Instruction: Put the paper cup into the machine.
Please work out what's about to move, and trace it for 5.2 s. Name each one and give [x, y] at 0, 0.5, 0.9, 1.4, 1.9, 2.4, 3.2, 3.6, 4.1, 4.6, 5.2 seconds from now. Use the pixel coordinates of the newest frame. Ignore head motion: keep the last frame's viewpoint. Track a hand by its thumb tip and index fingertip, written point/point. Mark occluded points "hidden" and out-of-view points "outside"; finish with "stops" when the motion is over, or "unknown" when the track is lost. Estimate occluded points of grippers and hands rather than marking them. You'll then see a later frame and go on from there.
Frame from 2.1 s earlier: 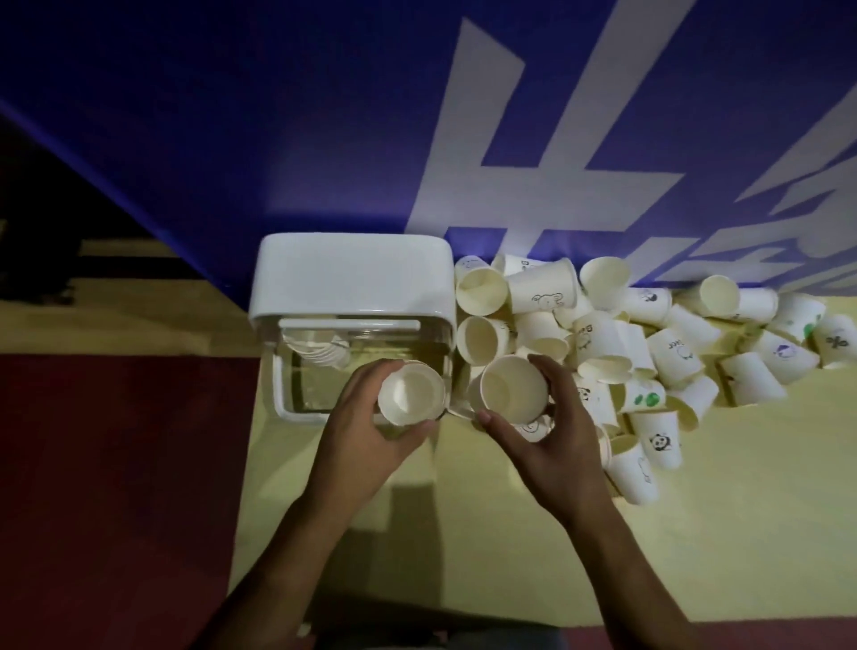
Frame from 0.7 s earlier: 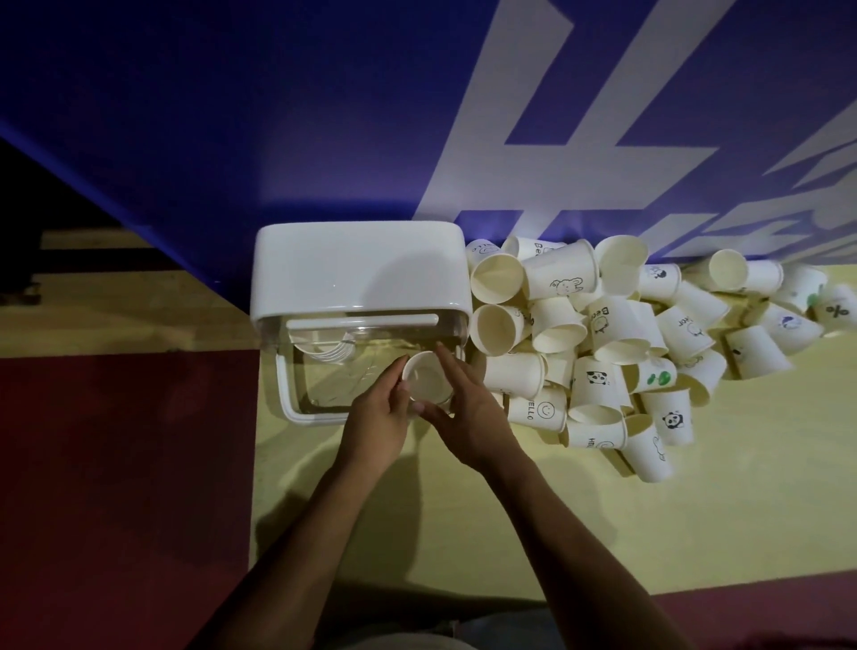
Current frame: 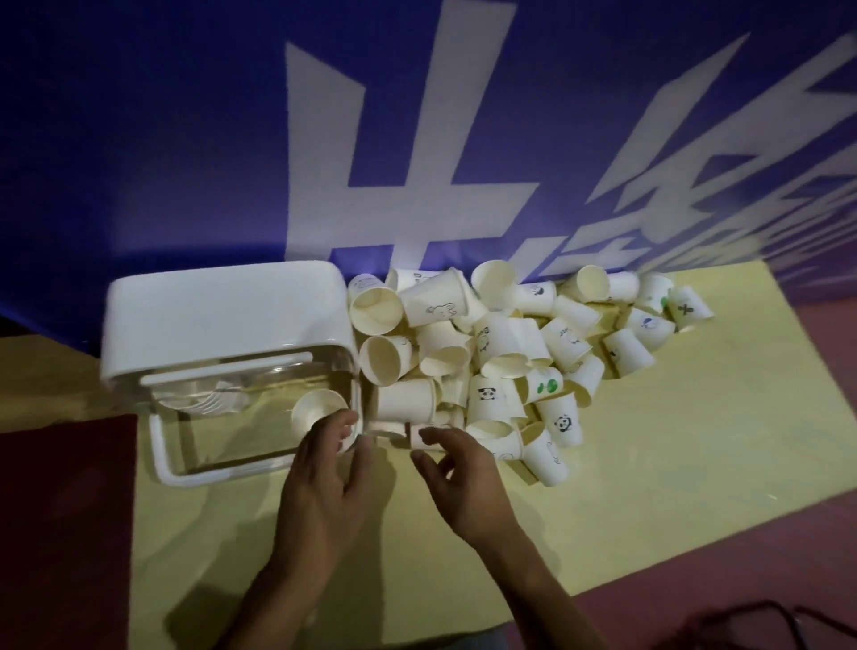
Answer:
white paper cup: [587, 284] [587, 284] [587, 284] [593, 288] [631, 309] [631, 321] [313, 436] [319, 419] [317, 420] hidden hidden
paper cup with blue logo: [647, 328] [647, 328] [647, 328] [647, 328] [645, 327] [692, 344] [421, 433] [423, 425] [358, 413] [320, 415] [324, 419]
left hand: [365, 441]/[358, 419] [620, 365]/[601, 321] [623, 307]/[600, 257] [604, 306]/[588, 261] [656, 324]/[628, 283] [665, 341]/[626, 296] [344, 464]/[291, 416] [340, 443]/[303, 395] [341, 450]/[294, 382] [286, 416]/[292, 388] [293, 428]/[282, 398]
right hand: [413, 451]/[419, 432] [617, 442]/[609, 438] [677, 403]/[675, 393] [659, 347]/[678, 335] [652, 348]/[659, 322] [679, 356]/[697, 323] [401, 463]/[427, 394] [407, 451]/[438, 392] [333, 448]/[364, 377] [299, 446]/[321, 380] [323, 439]/[332, 377]

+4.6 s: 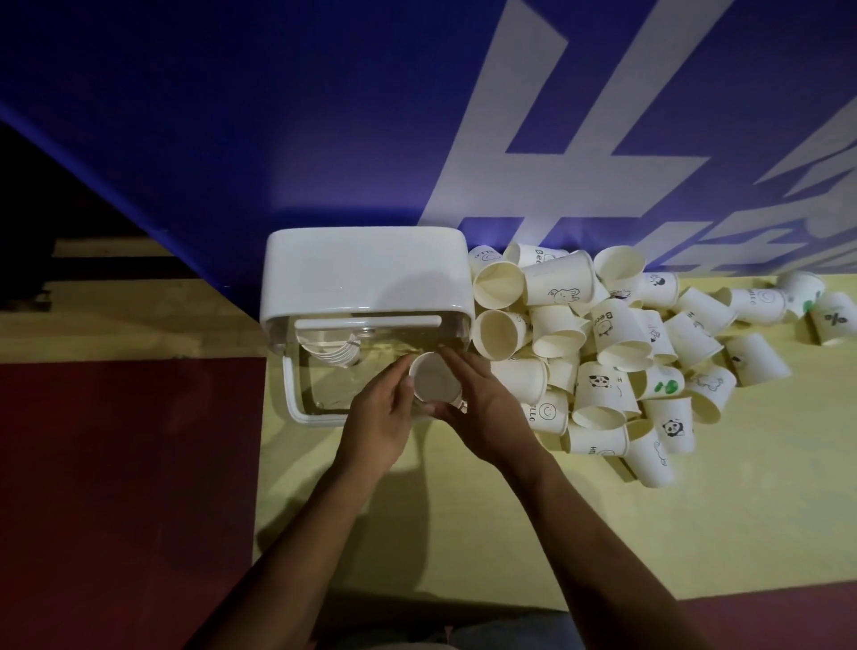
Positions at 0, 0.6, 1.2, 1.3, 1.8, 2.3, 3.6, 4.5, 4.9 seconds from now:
white paper cup: [704, 311] [704, 311] [704, 311] [704, 311] [722, 319] [788, 278] [603, 383] [439, 382] [415, 385]
paper cup with percent sign: [834, 319] [834, 319] [834, 319] [834, 319] [834, 319] [834, 319] [689, 372] [541, 392] [453, 381]
left hand: [408, 375]/[412, 350] [414, 387]/[403, 358] [739, 373]/[718, 328] [769, 365]/[750, 313] [719, 326]/[741, 299] [814, 303]/[803, 254] [644, 423]/[600, 352] [458, 404]/[420, 354] [410, 400]/[392, 358]
right hand: [419, 404]/[440, 345] [442, 402]/[453, 343] [739, 412]/[734, 391] [766, 412]/[761, 393] [831, 394]/[827, 381] [854, 327]/outside [672, 398]/[716, 338] [513, 420]/[560, 356] [435, 415]/[464, 344]

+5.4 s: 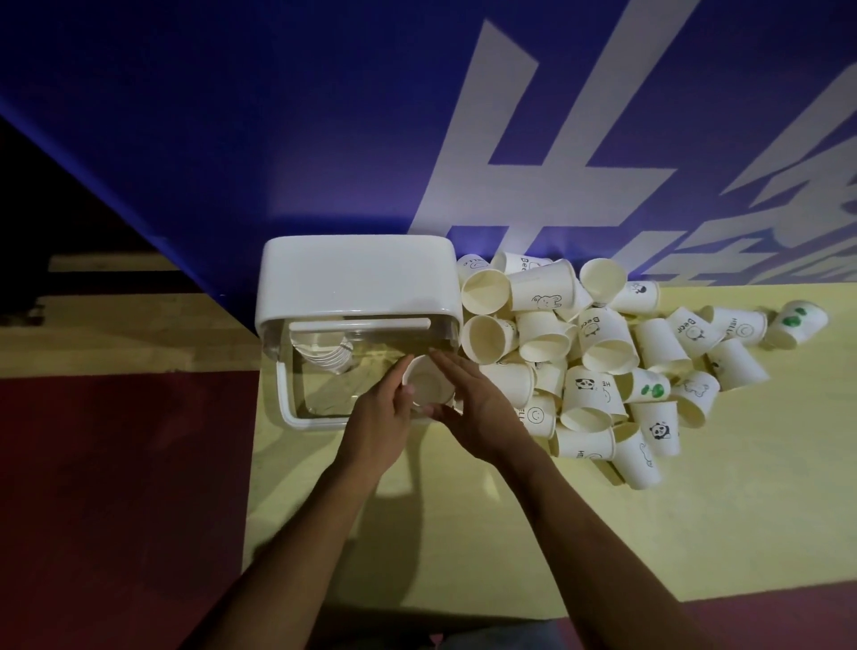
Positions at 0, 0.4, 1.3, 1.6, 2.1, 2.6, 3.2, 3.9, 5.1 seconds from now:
paper cup with HELLO smiley: [737, 326] [737, 326] [737, 326] [744, 325] [782, 303] [753, 297] [629, 360] [424, 378] hidden
paper cup with green print: [795, 324] [795, 324] [795, 324] [795, 324] [795, 324] [809, 321] [742, 355] [539, 383] [430, 379]
left hand: [405, 384]/[410, 354] [415, 389]/[410, 356] [778, 346]/[764, 301] [778, 340]/[771, 299] [820, 321]/[803, 277] [813, 309]/[775, 261] [699, 392]/[641, 319] [453, 400]/[412, 348] [404, 370]/[414, 348]
right hand: [422, 407]/[432, 349] [428, 407]/[429, 349] [812, 388]/[810, 370] [835, 388]/[835, 370] [847, 327]/[852, 335] [814, 298]/[813, 317] [715, 381]/[769, 333] [524, 409]/[560, 360] [417, 405]/[444, 350]

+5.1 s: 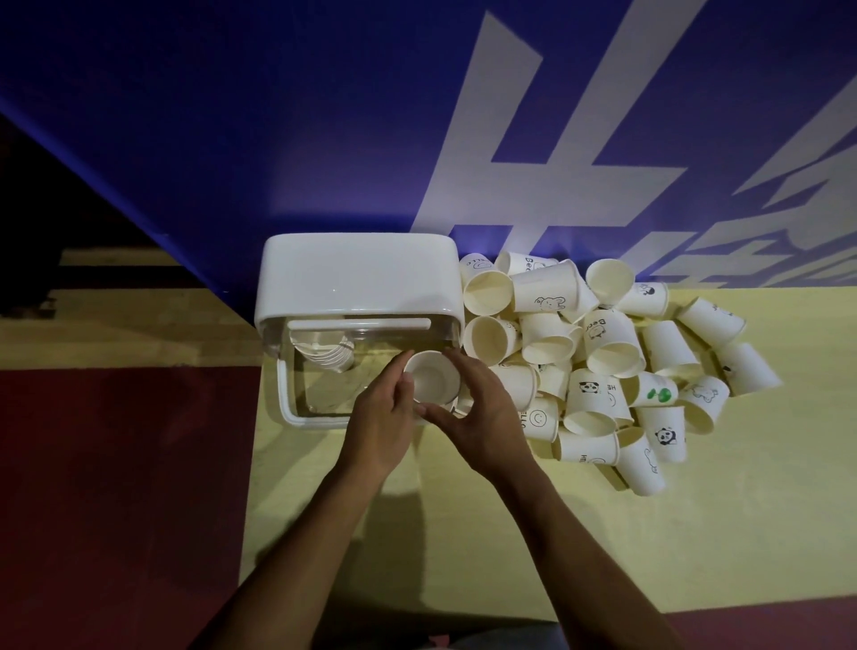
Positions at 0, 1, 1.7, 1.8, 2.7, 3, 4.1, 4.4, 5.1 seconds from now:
paper cup with small black drawing: [711, 322] [711, 322] [726, 329] [723, 330] [745, 313] [664, 345] [430, 383] [417, 380] hidden
white paper cup: [746, 369] [746, 369] [746, 369] [746, 369] [796, 343] [731, 345] [519, 371] [462, 372] [430, 379]
left hand: [404, 371]/[414, 349] [664, 384]/[656, 349] [719, 338]/[752, 308] [721, 334]/[746, 310] [784, 340]/[746, 290] [699, 381]/[670, 309] [450, 406]/[416, 351] [435, 420]/[399, 347] [407, 383]/[412, 351]
right hand: [416, 407]/[444, 352] [667, 435]/[656, 423] [818, 444]/[807, 434] [818, 438]/[806, 429] [784, 355]/[825, 326] [729, 359]/[755, 314] [496, 397]/[539, 337] [445, 400]/[484, 334] [418, 392]/[440, 344]

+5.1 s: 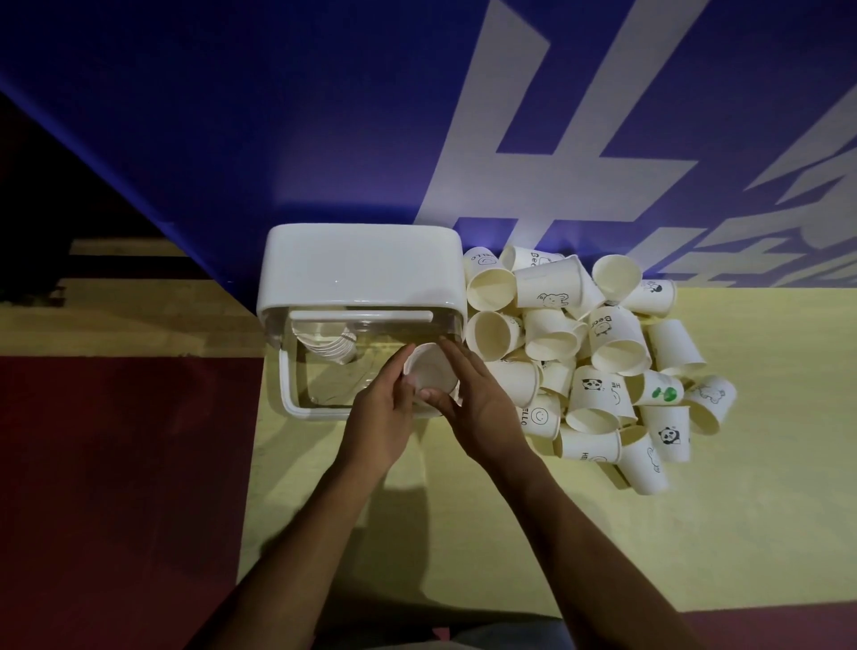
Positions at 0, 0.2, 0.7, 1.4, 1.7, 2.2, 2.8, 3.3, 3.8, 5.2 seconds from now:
white paper cup: [431, 373] [431, 373] [422, 358] [425, 326] stops
large paper cup with animal outline: [549, 285] [549, 285] [549, 285] [549, 285] [549, 285] [549, 285] [582, 275] [730, 324] [700, 350] [329, 382]
paper cup with rabbit drawing: [710, 402] [710, 402] [710, 402] [710, 402] [710, 402] [710, 402] [710, 402] [707, 405] [788, 385] [350, 369]
left hand: [408, 376]/[414, 344] [408, 373]/[407, 344] [396, 358]/[412, 356] [396, 320]/[408, 326] [385, 334]/[392, 336] [625, 401]/[605, 351] [613, 306]/[596, 256] [760, 350]/[738, 290] [733, 380]/[705, 315] [349, 405]/[321, 363]
right hand: [419, 384]/[442, 337] [423, 387]/[450, 335] [417, 383]/[432, 341] [411, 337]/[423, 323] [429, 379]/[443, 347] [656, 467]/[651, 453] [765, 440]/[756, 433] [731, 451]/[708, 396] [770, 400]/[795, 359] [333, 397]/[368, 344]

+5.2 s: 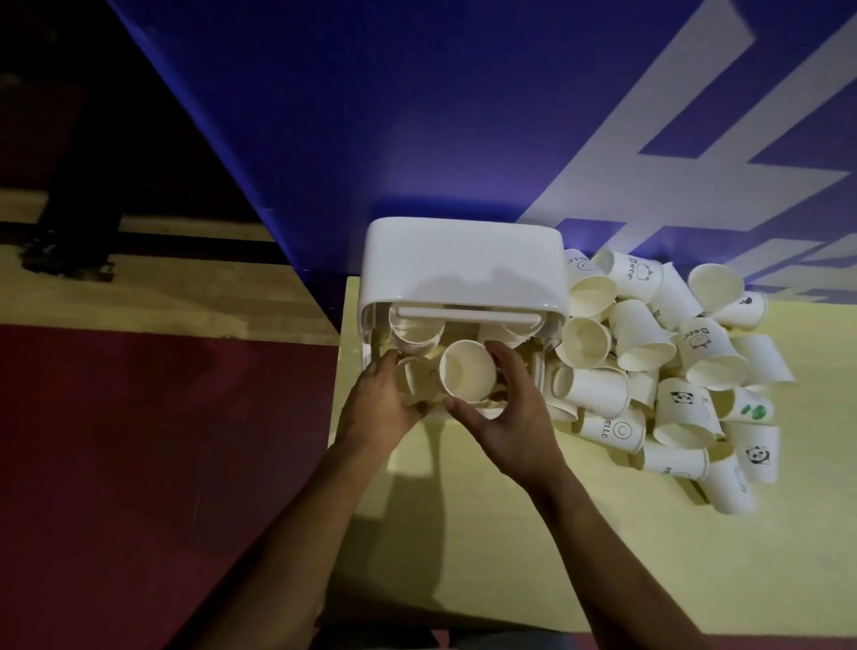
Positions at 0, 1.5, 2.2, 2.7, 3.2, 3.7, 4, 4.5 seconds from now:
paper cup with rabbit drawing: [467, 371] [414, 378] [419, 374] [416, 373] [413, 378] stops
paper cup with Bear print: [711, 354] [711, 354] [711, 354] [711, 354] [711, 354] [711, 354] [711, 354] [752, 353]
left hand: [435, 404]/[407, 359] [384, 383]/[396, 341] [396, 385]/[413, 338] [395, 381]/[413, 328] [393, 376]/[396, 347] [712, 413]/[704, 367] [768, 392]/[736, 323] [793, 390]/[788, 331]
right hand: [444, 398]/[482, 347] [401, 405]/[442, 345] [394, 397]/[427, 334] [395, 400]/[439, 332] [419, 408]/[448, 360] [738, 472]/[756, 441] outside [822, 393]/[832, 387]

